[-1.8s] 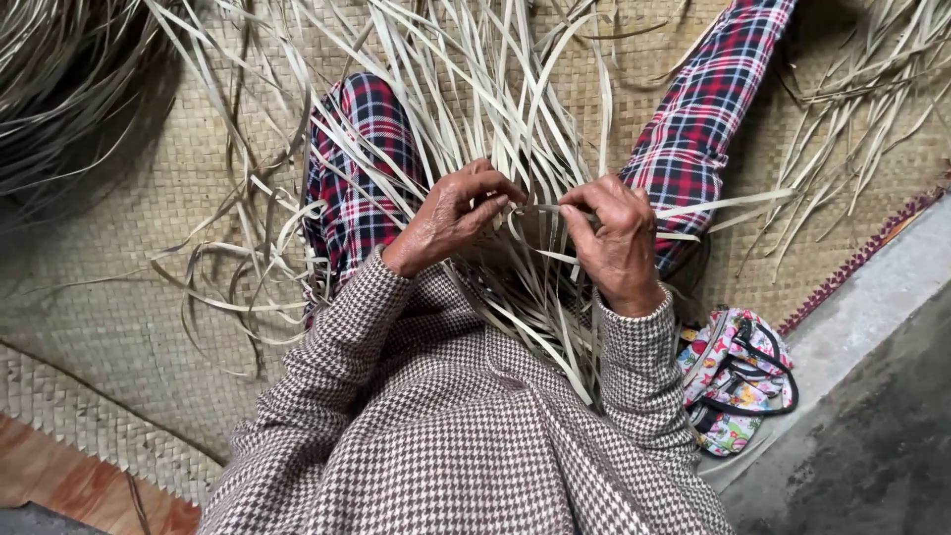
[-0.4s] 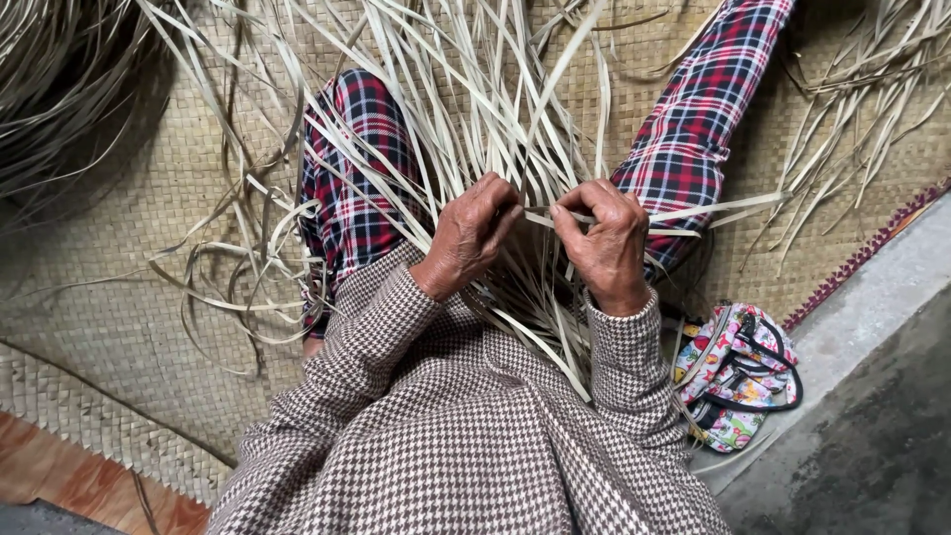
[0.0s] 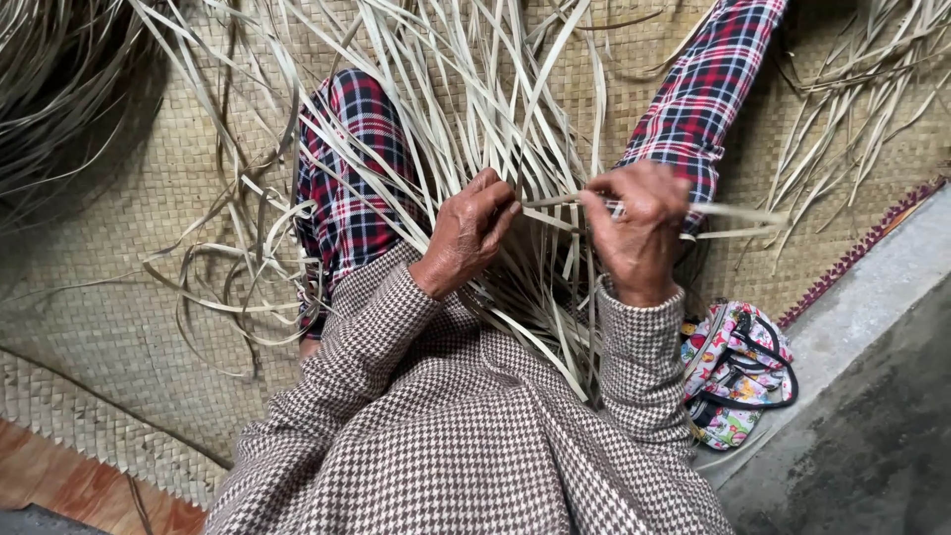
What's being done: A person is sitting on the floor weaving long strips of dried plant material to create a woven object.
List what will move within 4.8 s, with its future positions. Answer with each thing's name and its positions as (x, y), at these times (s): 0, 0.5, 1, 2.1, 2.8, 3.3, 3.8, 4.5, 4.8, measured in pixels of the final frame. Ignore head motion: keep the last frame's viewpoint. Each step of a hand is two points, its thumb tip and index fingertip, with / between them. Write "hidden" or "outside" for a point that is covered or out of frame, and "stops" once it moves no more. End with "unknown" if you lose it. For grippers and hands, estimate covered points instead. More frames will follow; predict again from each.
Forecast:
right hand: (583, 192)/(593, 192) (566, 232)/(574, 228) (591, 401)/(588, 398) (540, 229)/(537, 226) (598, 246)/(591, 256) (885, 222)/(873, 218) (946, 276)/(934, 258) (523, 181)/(525, 176) (523, 181)/(529, 176)

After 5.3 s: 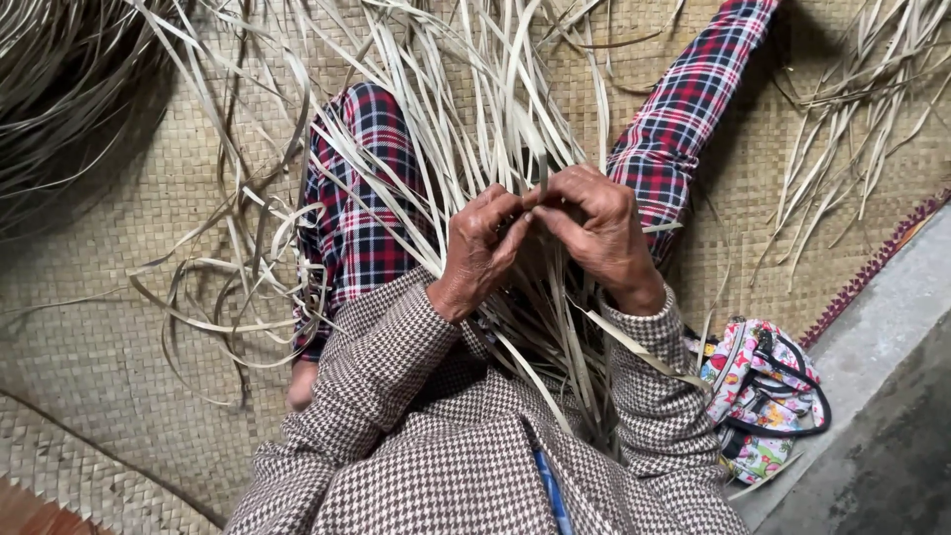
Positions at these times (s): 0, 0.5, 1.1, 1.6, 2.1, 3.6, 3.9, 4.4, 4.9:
right hand: (533, 207)/(531, 201) (559, 218)/(554, 216) (529, 274)/(533, 273) (529, 282)/(534, 279) (650, 267)/(635, 256) (539, 246)/(542, 250) (547, 250)/(543, 251) (567, 214)/(563, 198) (558, 184)/(556, 188)

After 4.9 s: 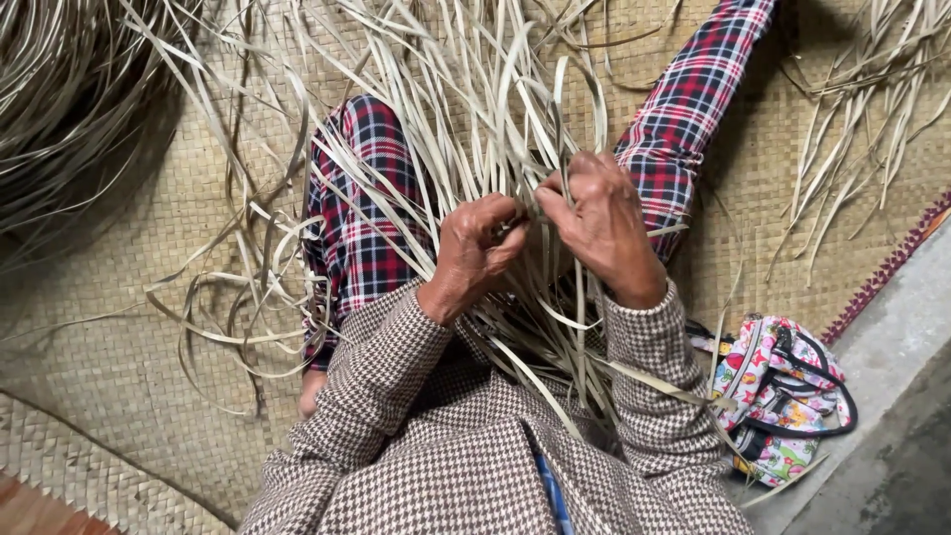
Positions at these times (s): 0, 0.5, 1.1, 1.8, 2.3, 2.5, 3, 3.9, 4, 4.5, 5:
right hand: (547, 186)/(545, 190) (553, 207)/(551, 209) (531, 266)/(527, 259) (544, 248)/(552, 246) (546, 249)/(537, 249) (546, 241)/(535, 240) (652, 269)/(650, 209) (533, 213)/(539, 205) (535, 202)/(545, 198) (576, 219)/(583, 224) (544, 207)/(551, 205)

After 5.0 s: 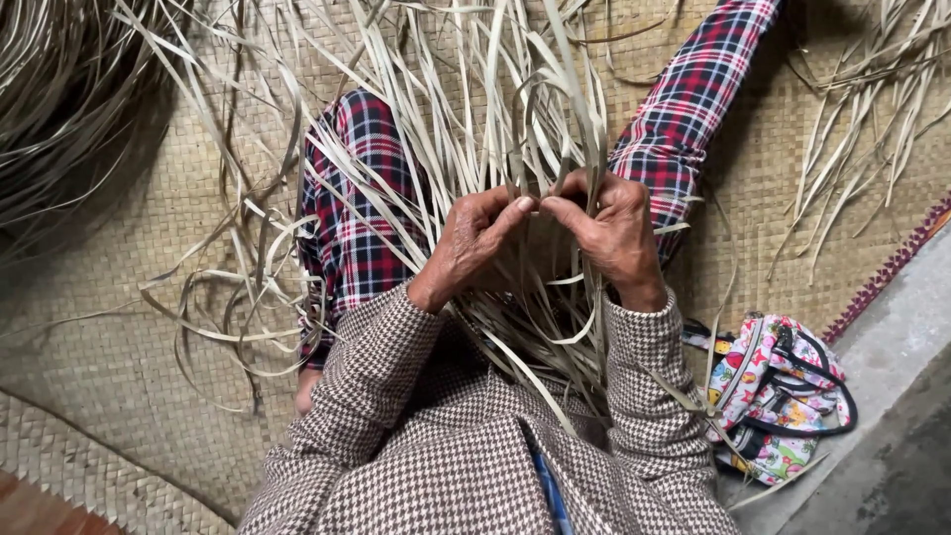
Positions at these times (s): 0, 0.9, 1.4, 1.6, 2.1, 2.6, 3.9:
left hand: (530, 206)/(531, 219) (535, 216)/(534, 225) (541, 220)/(540, 217) (546, 220)/(544, 217) (537, 204)/(533, 209) (535, 203)/(533, 203) unknown
right hand: (545, 204)/(552, 203) (569, 249)/(570, 249) (559, 265)/(566, 268) (559, 266)/(565, 267) (641, 322)/(650, 343) (795, 387)/(804, 349) (531, 309)/(541, 268)

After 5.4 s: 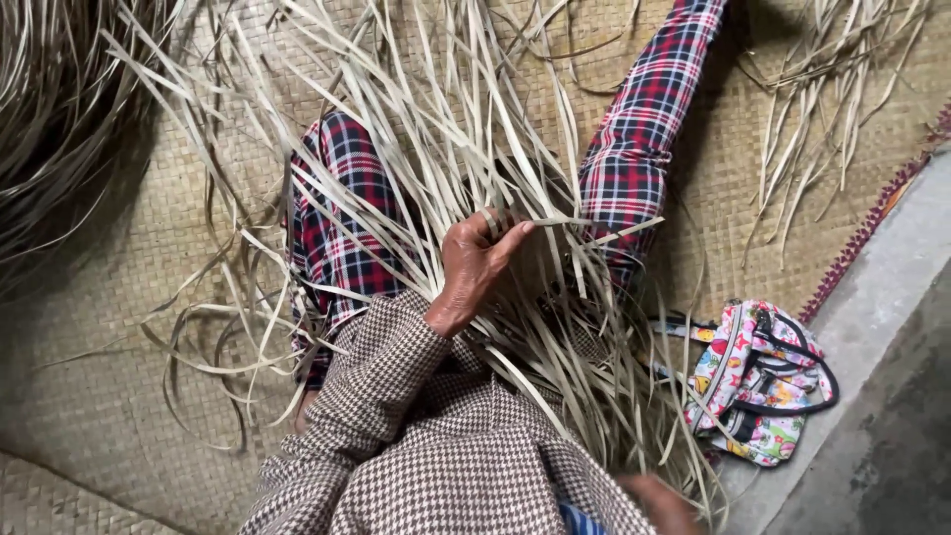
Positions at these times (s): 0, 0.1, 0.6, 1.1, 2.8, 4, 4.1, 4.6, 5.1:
left hand: (528, 224)/(516, 234) (526, 223)/(514, 235) (519, 225)/(498, 230) (514, 232)/(504, 240) (538, 232)/(517, 215) (514, 221)/(500, 229) (518, 219)/(508, 221) (528, 223)/(518, 224) (528, 216)/(519, 222)
right hand: (643, 488)/(634, 466) (675, 431)/(672, 421) (548, 217)/(554, 208) stops

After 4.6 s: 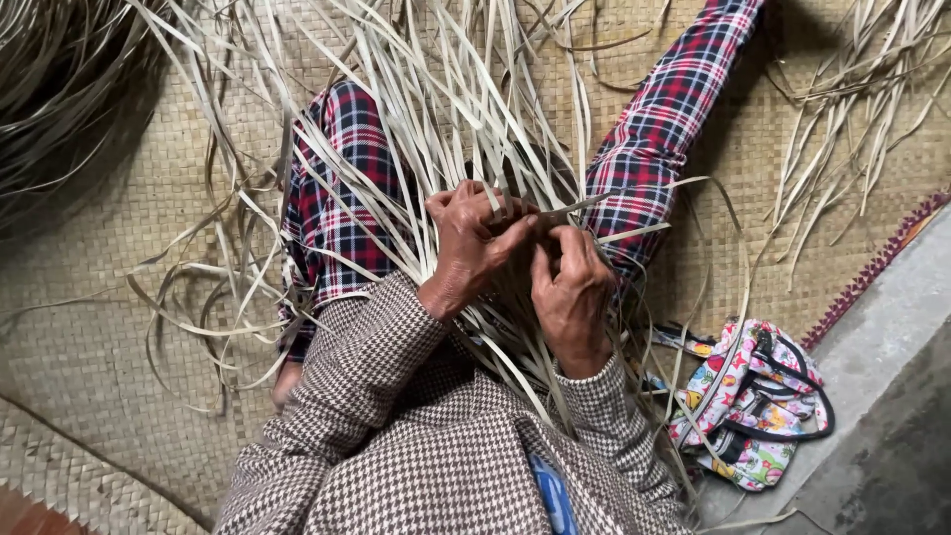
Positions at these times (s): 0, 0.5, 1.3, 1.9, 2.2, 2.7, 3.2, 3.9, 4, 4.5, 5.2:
right hand: (537, 244)/(546, 238) (539, 251)/(533, 246) (565, 195)/(560, 184) (534, 226)/(529, 221) (532, 200)/(525, 203) (540, 186)/(542, 196) (531, 202)/(532, 199) (555, 203)/(560, 200) (572, 224)/(570, 223) (554, 260)/(559, 261) (652, 323)/(686, 279)

